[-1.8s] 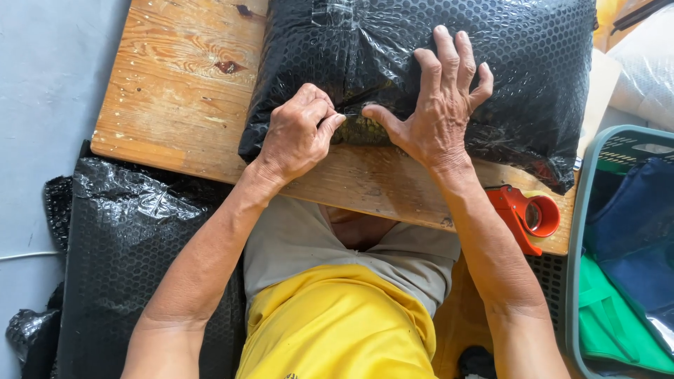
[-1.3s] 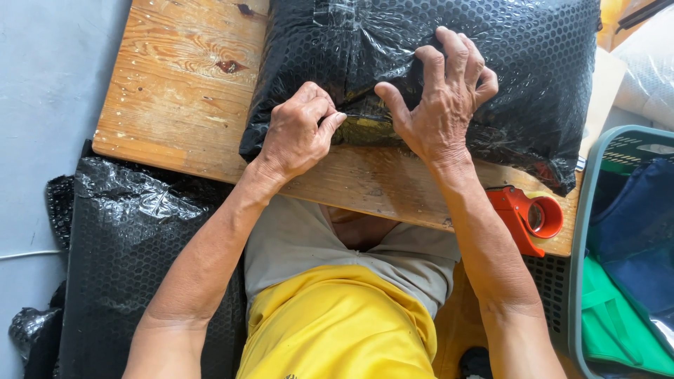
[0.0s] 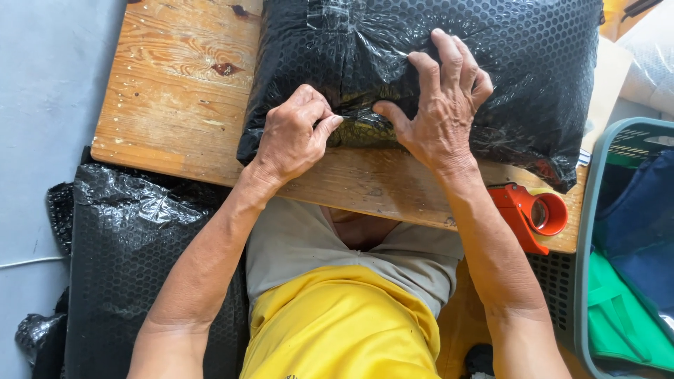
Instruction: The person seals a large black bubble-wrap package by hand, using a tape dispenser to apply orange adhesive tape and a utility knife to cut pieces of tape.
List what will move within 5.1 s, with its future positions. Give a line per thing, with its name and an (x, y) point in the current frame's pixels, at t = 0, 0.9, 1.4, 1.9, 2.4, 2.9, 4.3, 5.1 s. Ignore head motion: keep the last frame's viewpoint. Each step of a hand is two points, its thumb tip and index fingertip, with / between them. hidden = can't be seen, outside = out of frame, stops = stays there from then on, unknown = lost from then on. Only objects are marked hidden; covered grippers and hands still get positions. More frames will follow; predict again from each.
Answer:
large black bubble-wrap package: (423, 72) (428, 71) (433, 72) (433, 72) (429, 78) (428, 80) (407, 71) (415, 72)
left hand: (338, 118)/(327, 121) (363, 114)/(337, 87) (309, 95)/(289, 74) (274, 117)/(268, 107) (318, 147)/(321, 144) (307, 160)/(306, 147) (289, 176)/(294, 166) (297, 168)/(299, 177)
right hand: (370, 101)/(410, 60) (371, 111)/(416, 55) (424, 98)/(444, 66) (392, 142)/(409, 114) (444, 178)/(464, 166) (425, 201)/(439, 190) (325, 164)/(318, 165) (327, 161)/(311, 161)

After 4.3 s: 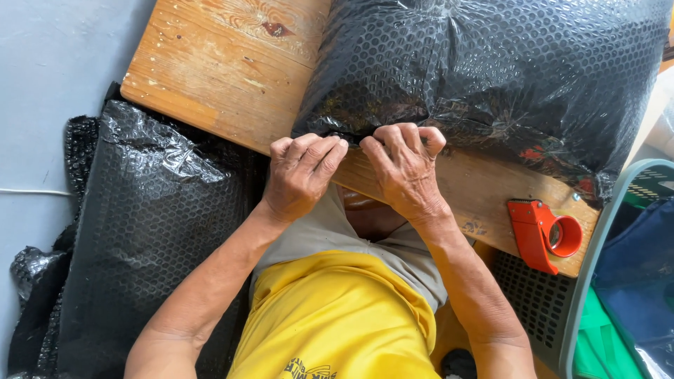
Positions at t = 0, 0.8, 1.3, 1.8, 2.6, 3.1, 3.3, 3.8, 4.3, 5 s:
large black bubble-wrap package: (484, 69) (489, 72) (489, 73) (489, 71) (498, 74) (500, 72) (503, 79) (498, 93) stops
orange tape dispenser: (542, 234) (542, 234) (542, 234) (542, 234) (542, 234) (541, 231) (541, 229) (481, 242) (408, 248) (398, 243)
left hand: (341, 154)/(348, 145) (346, 148)/(345, 157) (342, 141)/(350, 142) (328, 140)/(325, 130) (331, 137)/(322, 132) (325, 128)/(327, 115) (320, 131)/(327, 116) (390, 203)/(394, 181) (392, 195)/(400, 188) (390, 201)/(386, 190)
right hand: (379, 149)/(369, 148) (379, 146)/(362, 143) (389, 135)/(385, 141) (376, 124)/(380, 128) (379, 128)/(406, 128) (536, 233)/(577, 243) (518, 241)/(549, 241) (477, 251)/(482, 257) (407, 255)/(406, 262) (381, 270)/(407, 259)

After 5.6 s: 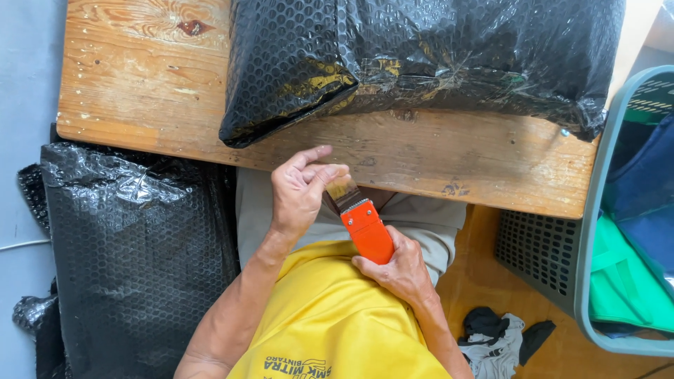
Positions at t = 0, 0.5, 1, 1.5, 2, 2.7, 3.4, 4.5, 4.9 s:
large black bubble-wrap package: (421, 47) (421, 47) (421, 47) (421, 47) (421, 47) (421, 47) outside outside outside
orange tape dispenser: (368, 231) (386, 216) (524, 193) (542, 195) stops
short strip of translucent tape: (341, 189) (354, 189) (373, 188) (368, 195) (355, 198) (339, 205) (350, 174) (285, 123) (286, 116)
left hand: (337, 168)/(331, 149) (399, 244)/(412, 228) (363, 201)/(351, 155) (324, 211)/(337, 165) (318, 233)/(334, 171) (341, 252)/(322, 177) (297, 129)/(291, 107) (273, 112)/(269, 116) (275, 108)/(271, 115)
right hand: (358, 260)/(375, 245) (363, 245)/(379, 244) (481, 206)/(530, 215) (492, 184)/(509, 175) (375, 189)/(374, 169) (359, 205)/(355, 206) (362, 179)/(364, 180) (303, 121)/(301, 109) (299, 116)/(299, 100)

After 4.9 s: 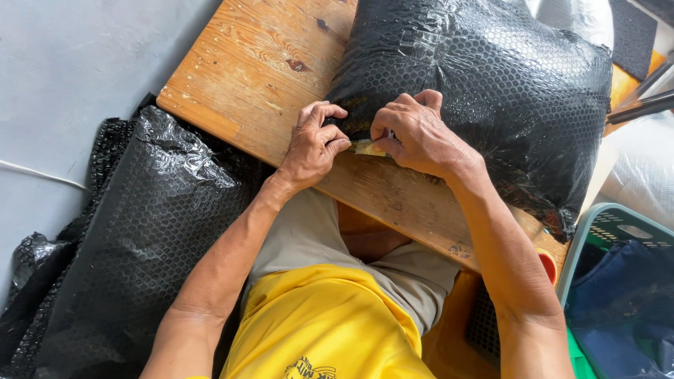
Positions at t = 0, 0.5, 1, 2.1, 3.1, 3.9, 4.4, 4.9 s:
left hand: (351, 141)/(344, 145) (351, 142)/(344, 145) (363, 145)/(345, 145) (362, 144)/(345, 146) (355, 154)/(358, 149) (363, 158)/(361, 142) (367, 154)/(365, 127) (357, 152)/(360, 126)
right hand: (375, 150)/(381, 139) (368, 153)/(378, 133) (373, 147)/(380, 125) (383, 141)/(398, 138) (385, 148)/(397, 149) (381, 158)/(396, 130) (384, 151)/(395, 128) (382, 151)/(389, 145)

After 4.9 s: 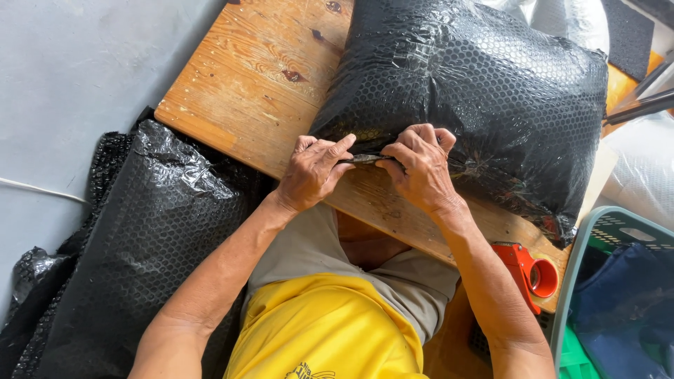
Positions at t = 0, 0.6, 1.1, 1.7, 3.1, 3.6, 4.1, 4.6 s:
left hand: (353, 162)/(356, 136) (350, 159)/(349, 142) (350, 159)/(341, 150) (367, 146)/(339, 135) (366, 139)/(327, 118) (346, 115)/(329, 121) (327, 154)/(317, 134) (320, 160)/(310, 145)
right hand: (379, 161)/(385, 155) (380, 154)/(388, 155) (381, 146)/(391, 153) (382, 142)/(416, 132) (371, 152)/(410, 120) (381, 140)/(418, 121) (367, 149)/(418, 121) (344, 161)/(348, 168)

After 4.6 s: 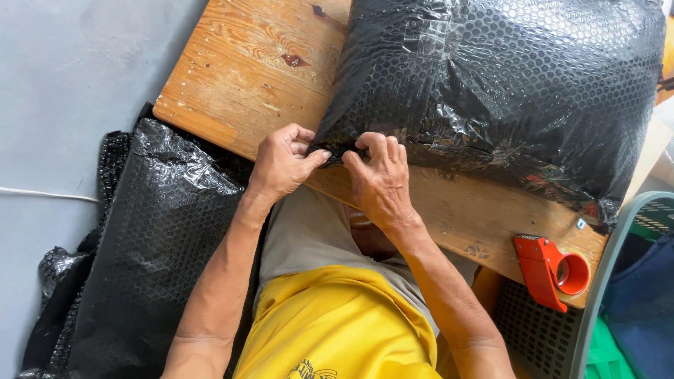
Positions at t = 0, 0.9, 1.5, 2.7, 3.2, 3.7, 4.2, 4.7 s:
large black bubble-wrap package: (493, 91) (490, 92) (492, 93) (511, 106) (512, 91) stops
orange tape dispenser: (550, 271) (550, 271) (550, 271) (550, 271) (550, 271) (545, 261) (529, 262) (424, 267)
left hand: (324, 155)/(313, 139) (324, 157)/(321, 157) (332, 157)/(321, 150) (339, 144)/(342, 141) (337, 146)/(340, 141) (428, 170)/(430, 134) (444, 219)/(442, 182) (408, 209)/(430, 225)
right hand: (348, 158)/(352, 164) (337, 159)/(340, 161) (368, 173)/(376, 162) (486, 222)/(540, 215) (388, 135)/(472, 113) (521, 246)/(580, 258) (504, 269)/(538, 276) (417, 275)/(422, 265)

